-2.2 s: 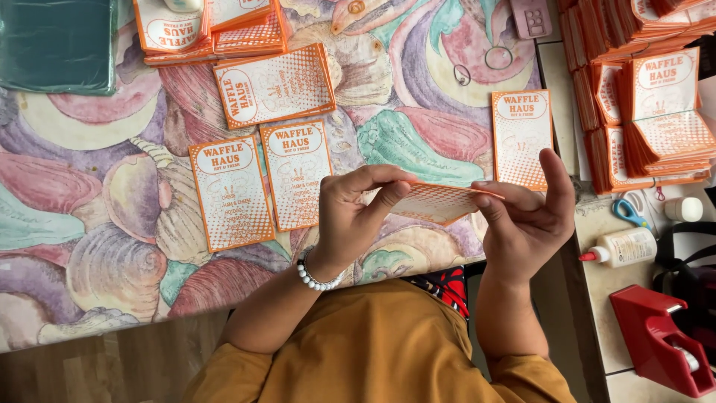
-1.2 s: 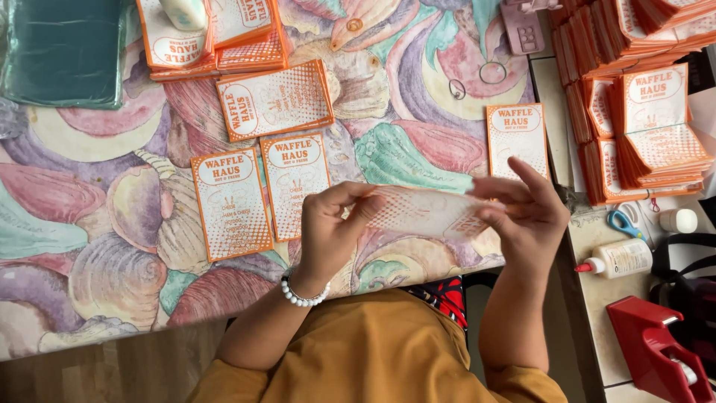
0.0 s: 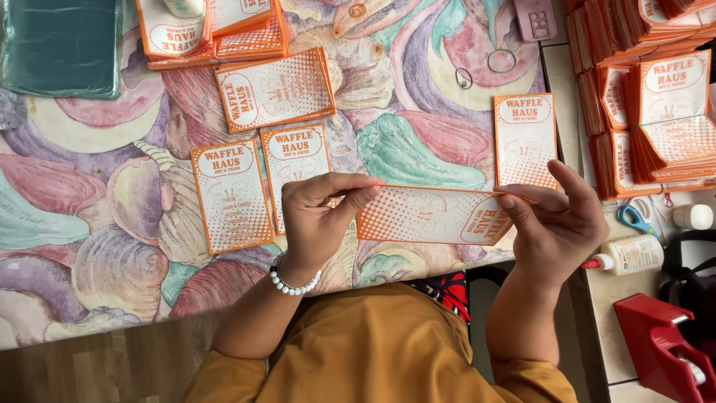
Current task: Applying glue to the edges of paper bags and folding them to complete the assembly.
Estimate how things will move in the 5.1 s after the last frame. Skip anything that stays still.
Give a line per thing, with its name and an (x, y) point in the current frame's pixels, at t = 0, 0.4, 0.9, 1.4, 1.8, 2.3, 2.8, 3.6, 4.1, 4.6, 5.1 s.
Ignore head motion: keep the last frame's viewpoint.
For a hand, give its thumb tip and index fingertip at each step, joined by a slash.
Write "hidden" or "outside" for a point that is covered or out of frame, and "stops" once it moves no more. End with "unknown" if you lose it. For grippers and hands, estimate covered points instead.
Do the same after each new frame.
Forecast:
orange and white Waffle Haus paper bag: (434, 215) (440, 207) (544, 184) (529, 144) stops
orange and white Waffle Haus paper bag: (294, 168) (294, 168) (294, 168) (294, 168) (294, 168) (294, 168) (294, 168) (294, 168) (294, 168) (372, 163) (446, 175)
white glue bottle with red tip: (631, 255) (631, 255) (631, 255) (631, 255) (631, 255) (631, 255) (631, 255) (631, 255) (631, 255) (639, 255) (551, 255)
left hand: (376, 189)/(374, 182) (388, 180)/(387, 173) (502, 221)/(494, 201) (502, 188)/(519, 168) (507, 180)/(517, 165) (506, 180)/(517, 164) (505, 180)/(517, 164) (527, 174)/(530, 153) (320, 233)/(320, 208) (382, 210)/(412, 204) (419, 206)/(441, 175)
right hand: (502, 197)/(555, 164) (505, 188)/(532, 170) (541, 132)/(524, 111) outside outside outside outside outside (638, 250)/(643, 242) (629, 238)/(682, 266) (545, 260)/(535, 226)

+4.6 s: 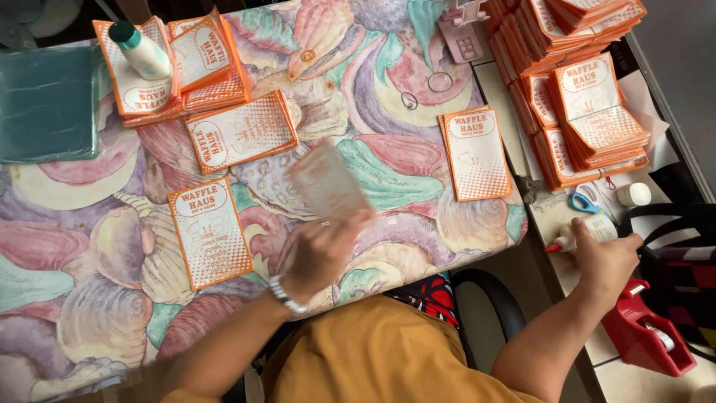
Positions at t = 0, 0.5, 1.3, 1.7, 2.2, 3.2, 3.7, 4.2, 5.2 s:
orange and white Waffle Haus paper bag: (329, 182) (399, 185) (372, 183) (365, 181) (365, 181) (365, 181) (365, 181) (365, 181) (372, 176)
white glue bottle with red tip: (590, 234) (503, 243) (491, 173) (432, 227) (391, 229) (412, 224) (417, 225) (409, 229) (517, 220)
left hand: (345, 224)/(369, 214) (381, 217)/(394, 185) (347, 233)/(358, 216) (344, 231)/(350, 205) (345, 234)/(354, 207) (345, 234)/(355, 204) (345, 233)/(354, 204) (344, 234)/(354, 203) (351, 214)/(367, 190)
right hand: (577, 219)/(629, 238) (498, 248)/(486, 220) (487, 167)/(501, 155) (410, 222)/(458, 202) (376, 224)/(387, 218) (400, 212)/(417, 219) (408, 215)/(439, 212) (397, 220)/(421, 227) (511, 208)/(541, 219)

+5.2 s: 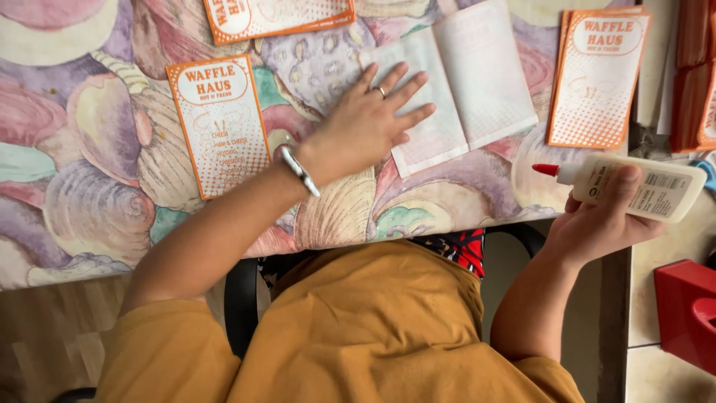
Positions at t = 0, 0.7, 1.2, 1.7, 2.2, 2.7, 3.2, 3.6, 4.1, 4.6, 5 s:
orange and white Waffle Haus paper bag: (450, 88) (436, 95) (427, 96) (419, 98) (419, 98) (419, 98) (419, 98) (419, 98) (419, 98) (423, 96) (437, 90)
white glue bottle with red tip: (632, 186) (627, 179) (483, 188) (463, 191) (475, 191) (496, 185) (523, 172) (544, 159) (561, 152) (682, 167) (680, 189)
left hand: (406, 137)/(435, 107) (405, 158)/(426, 130) (402, 175)/(415, 139) (400, 173)/(409, 137) (402, 178)/(407, 136) (401, 176)/(405, 137) (399, 176)/(405, 139) (399, 177)/(404, 139) (401, 178)/(407, 137) (400, 125)/(386, 82) (381, 96)/(372, 28)
right hand: (634, 171)/(659, 190) (623, 163)/(626, 169) (456, 176)/(472, 180) (436, 184)/(457, 176) (452, 187)/(504, 196) (473, 180)/(525, 192) (503, 163)/(566, 156) (523, 149)/(562, 152) (540, 134)/(566, 140) (715, 157)/(698, 155) (683, 170)/outside

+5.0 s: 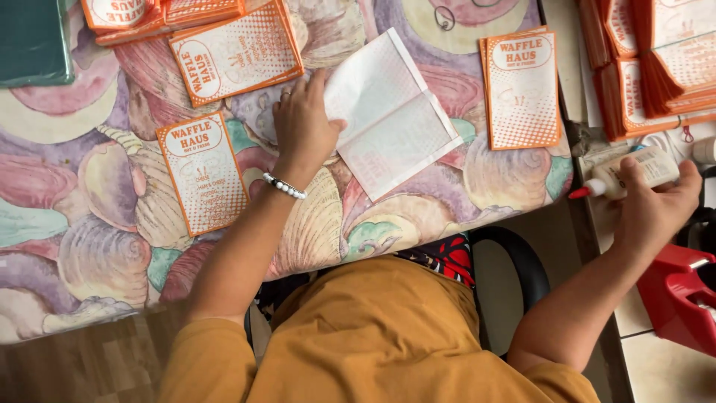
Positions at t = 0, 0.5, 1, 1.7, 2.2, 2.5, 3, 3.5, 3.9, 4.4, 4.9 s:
orange and white Waffle Haus paper bag: (389, 115) (432, 144) (437, 144) (402, 163) (401, 179) (399, 180) (385, 180) (354, 175) (376, 185) (472, 97) (387, 132)
left hand: (342, 127)/(324, 73) (412, 198)/(401, 143) (415, 159)/(400, 110) (373, 149)/(371, 137) (362, 146)/(362, 143) (371, 156)/(369, 145) (352, 153)/(353, 150) (345, 173)/(348, 166) (378, 193)/(383, 149) (369, 121)/(353, 75) (348, 147)/(350, 122)
right hand: (628, 156)/(675, 156) (676, 175)/outside (510, 153)/(551, 135) (432, 156)/(500, 93) (440, 147)/(494, 97) (439, 143)/(456, 126) (417, 134)/(429, 125) (348, 169)/(362, 172) (390, 180)/(384, 179) (542, 94)/(538, 103) (441, 124)/(460, 91)

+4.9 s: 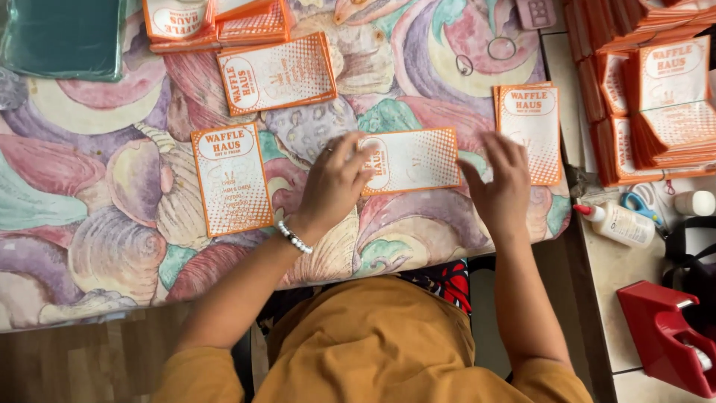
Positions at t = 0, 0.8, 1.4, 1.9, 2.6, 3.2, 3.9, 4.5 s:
orange and white Waffle Haus paper bag: (408, 160) (406, 159) (406, 159) (406, 159) (413, 169) (533, 134) stops
orange and white Waffle Haus paper bag: (232, 179) (232, 179) (232, 179) (232, 179) (232, 179) (232, 174) (393, 140) (413, 158)
left hand: (370, 170)/(376, 148) (379, 194)/(378, 192) (396, 212)/(413, 184) (337, 219)/(342, 168) (281, 233)/(263, 217) (252, 224)/(263, 210) (335, 185)/(304, 163) (372, 188)/(394, 178)
right hand: (458, 158)/(479, 131) (420, 195)/(413, 188) (449, 193)/(435, 191) (448, 195)/(437, 195) (416, 163)/(415, 138) (554, 119)/(592, 99) (374, 210)/(404, 182) (479, 203)/(457, 191)

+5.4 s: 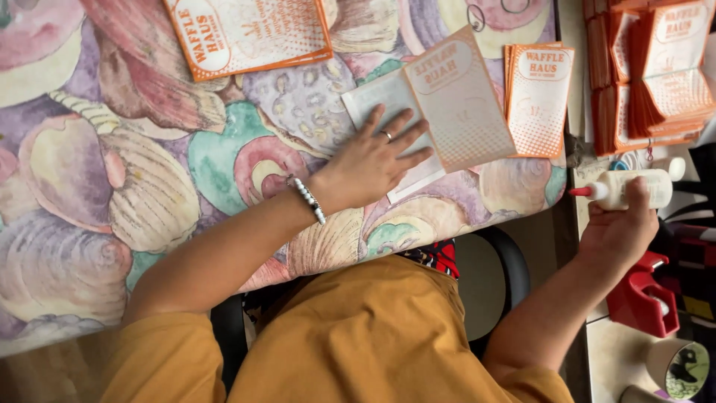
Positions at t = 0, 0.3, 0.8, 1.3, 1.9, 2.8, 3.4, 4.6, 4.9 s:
white glue bottle with red tip: (630, 189) (656, 241) (446, 200) (458, 196) (465, 196) (497, 183) (504, 177) (521, 189) (598, 199)
left hand: (407, 172)/(432, 148) (408, 177)/(430, 151) (410, 181)/(437, 150) (391, 192)/(430, 157) (392, 189)/(429, 156) (388, 186)/(428, 157) (389, 190)/(428, 158) (391, 192)/(425, 157) (426, 179)/(438, 145)
right hand: (637, 180)/(627, 180) (696, 249)/(688, 231) (430, 195)/(452, 187) (441, 188)/(463, 193) (450, 195)/(497, 200) (483, 178)/(529, 182) (496, 167)/(534, 166) (512, 180)/(553, 186) (613, 192)/(621, 197)

